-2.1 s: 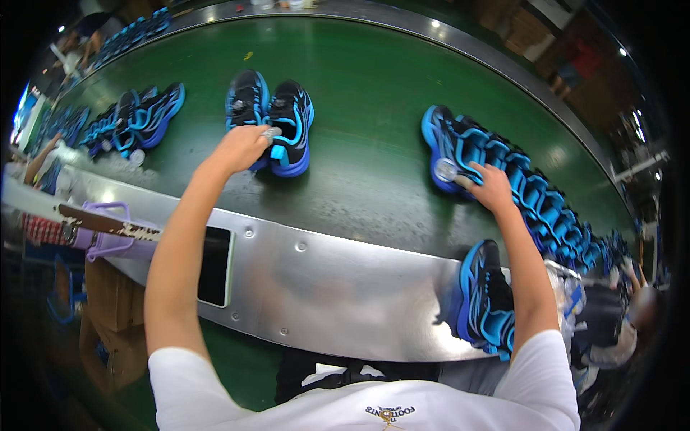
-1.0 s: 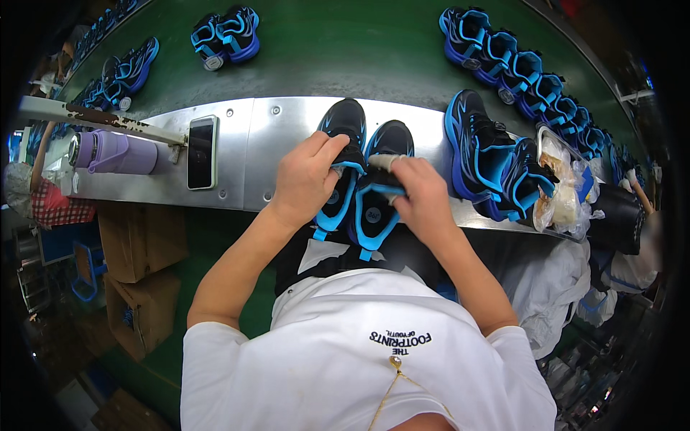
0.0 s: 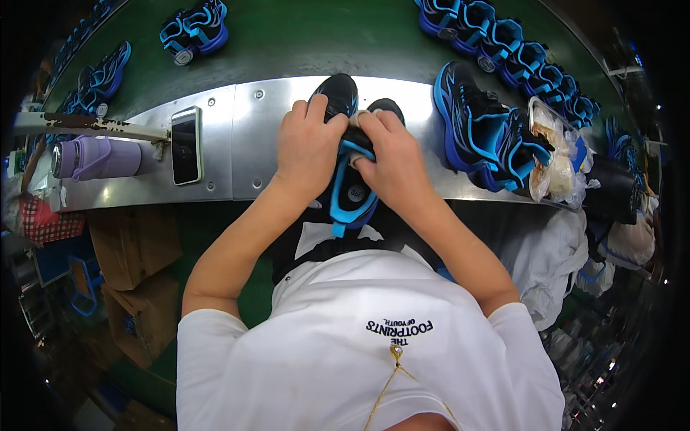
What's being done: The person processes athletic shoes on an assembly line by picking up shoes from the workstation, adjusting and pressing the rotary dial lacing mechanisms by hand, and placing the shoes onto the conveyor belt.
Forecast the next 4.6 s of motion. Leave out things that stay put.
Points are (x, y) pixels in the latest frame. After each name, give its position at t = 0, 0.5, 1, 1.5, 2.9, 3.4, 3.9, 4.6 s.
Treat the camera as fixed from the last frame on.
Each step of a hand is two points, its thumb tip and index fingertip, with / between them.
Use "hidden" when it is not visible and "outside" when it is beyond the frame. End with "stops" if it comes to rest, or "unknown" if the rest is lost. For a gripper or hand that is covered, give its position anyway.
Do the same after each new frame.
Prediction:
black and blue sneaker: (364, 167) (371, 159) (380, 142) stops
left hand: (336, 137)/(338, 134) (329, 138)/(343, 111) (323, 109)/(336, 90) (330, 133)/(348, 122) (376, 159)/(390, 158) (384, 167)/(391, 161) stops
right hand: (355, 161)/(354, 123) (370, 161)/(358, 143) (386, 151)/(375, 121) (386, 157)/(373, 139) (390, 148)/(376, 113) (385, 159)/(369, 122) (388, 151)/(374, 110) (382, 154)/(375, 115)

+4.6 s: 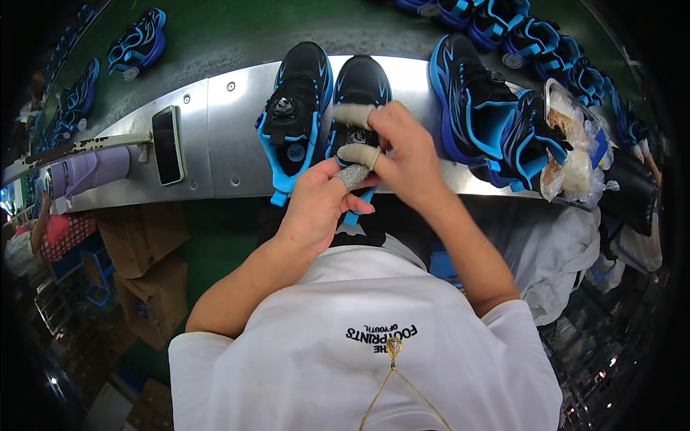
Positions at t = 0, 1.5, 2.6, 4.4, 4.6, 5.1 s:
black and blue sneaker: (294, 119) (304, 133) (301, 137) (142, 41) stops
black and blue sneaker: (358, 131) (166, 5) stops
black and blue sneaker: hidden hidden hidden outside outside (279, 119)
black and blue sneaker: hidden hidden hidden outside outside (338, 115)
left hand: (356, 170)/(368, 160) (299, 138)/(303, 113) (294, 140)/(293, 120) (349, 3)/outside (360, 35)/(343, 21) (316, 192)/(325, 156)
right hand: (356, 152)/(342, 108) (275, 67)/(281, 49) (272, 71)/(276, 58) (362, 117)/(354, 103) (385, 110)/(387, 87) (371, 117)/(341, 84)

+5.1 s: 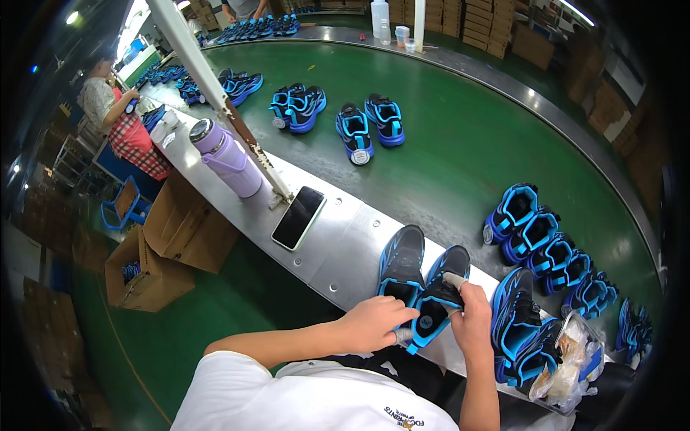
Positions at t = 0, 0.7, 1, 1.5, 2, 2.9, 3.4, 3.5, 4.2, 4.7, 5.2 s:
black and blue sneaker: (400, 275) (403, 281) (407, 285) (404, 291) (409, 275) stops
black and blue sneaker: (439, 296) (434, 306) (438, 308) (440, 311) (443, 300) (443, 301) (445, 306) stops
left hand: (391, 334)/(413, 316) (408, 291)/(425, 285) (395, 297)/(419, 294) (379, 297)/(398, 306) (398, 290)/(419, 282) (389, 292)/(416, 286) (393, 285)/(420, 274) (403, 285)/(422, 279) (403, 283)/(421, 272) (410, 340)/(421, 337) (430, 329)/(437, 328)
right hand: (451, 306)/(450, 277) (444, 312)/(449, 282) (446, 330)/(446, 302) (443, 334)/(442, 305) (444, 317)/(442, 291) (434, 324)/(435, 303) (454, 309)/(459, 289) (444, 315)/(442, 295) (440, 311)/(441, 285) (435, 319)/(439, 294) (440, 320)/(441, 291)

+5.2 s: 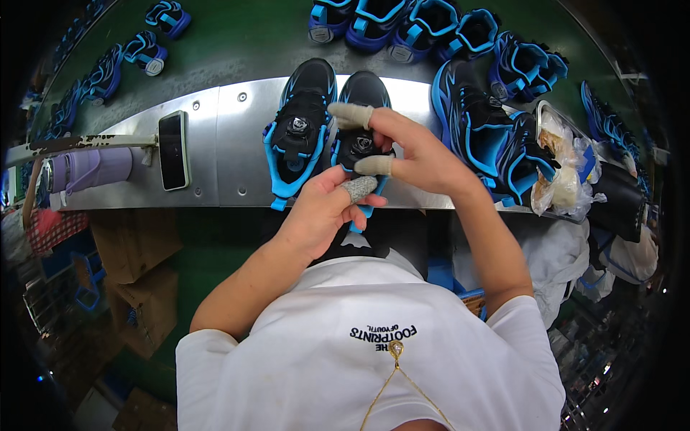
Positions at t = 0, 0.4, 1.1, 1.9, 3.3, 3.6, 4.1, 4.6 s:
black and blue sneaker: (299, 129) (299, 129) (299, 129) (299, 129) (312, 147) stops
left hand: (360, 177)/(372, 171) (362, 181)/(372, 179) (361, 179)/(371, 174) (363, 178)/(372, 174) (311, 154)/(318, 119) (311, 150)/(315, 114) (312, 158)/(311, 123) (312, 160)/(322, 126)
right hand: (365, 161)/(345, 125) (364, 170)/(342, 132) (359, 169)/(338, 140) (359, 164)/(339, 133) (277, 85)/(278, 66) stops

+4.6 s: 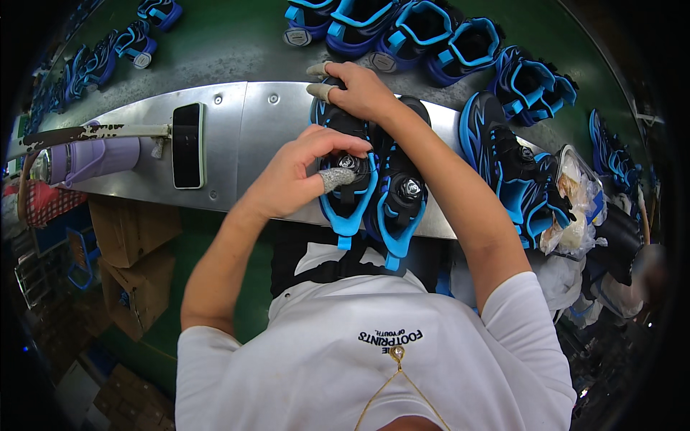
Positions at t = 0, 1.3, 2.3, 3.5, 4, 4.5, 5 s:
black and blue sneaker: (345, 165) (337, 167) (346, 169) (295, 143) (402, 11) (388, 2) (388, 2)
black and blue sneaker: (401, 185) (401, 185) (400, 185) (351, 160) (459, 35) (449, 25) (449, 25)
black and blue sneaker: (308, 17) (308, 17) (308, 17) (308, 17) (308, 17) outside (316, 138)
black and blue sneaker: (360, 24) (360, 24) (360, 24) (360, 24) (360, 24) (304, 15) (384, 136)
black and blue sneaker: (412, 33) (412, 33) (412, 33) (362, 22) (501, 43) stops
black and blue sneaker: (464, 50) (464, 50) (464, 50) (425, 31) (531, 66) stops
black and blue sneaker: (499, 158) (499, 158) (499, 158) (499, 158) (499, 158) (498, 173) (510, 173)
left hand: (346, 183)/(361, 148) (334, 172)/(322, 163) (333, 184)/(358, 162) (323, 231)/(333, 206) (424, 49)/(441, 29) (282, 19)/(264, 12) (361, 184)/(343, 178)
right hand: (313, 92)/(314, 71) (350, 190)/(341, 148) (374, 182)/(354, 133) (334, 62)/(364, 39) (525, 76)/(529, 58) (492, 183)/(507, 151) (391, 182)/(383, 135)

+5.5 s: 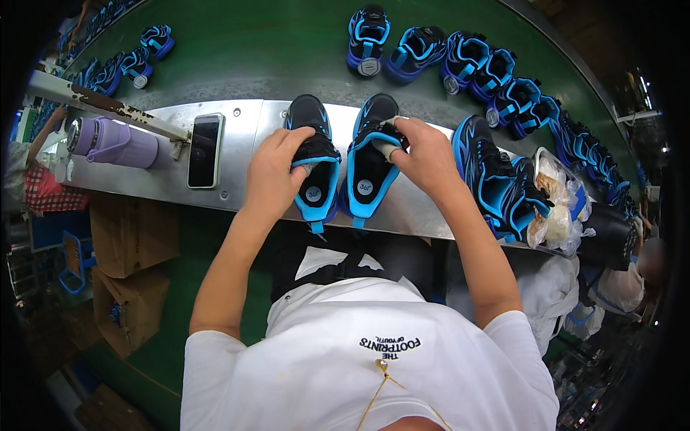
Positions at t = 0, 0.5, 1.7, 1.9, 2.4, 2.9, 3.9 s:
black and blue sneaker: (310, 159) (317, 164) (319, 158) (322, 155) (328, 163) (329, 159) (325, 170)
left hand: (308, 163)/(310, 128) (296, 174)/(320, 162) (304, 190)/(332, 169) (303, 190)/(329, 172) (327, 171)/(325, 166) (327, 179)/(329, 166) (336, 180)/(347, 167)
right hand: (389, 155)/(384, 125) (397, 176)/(376, 150) (367, 185)/(359, 174) (354, 188)/(354, 180) (358, 172)/(353, 159) (367, 177)/(352, 156) (382, 180)/(367, 150)

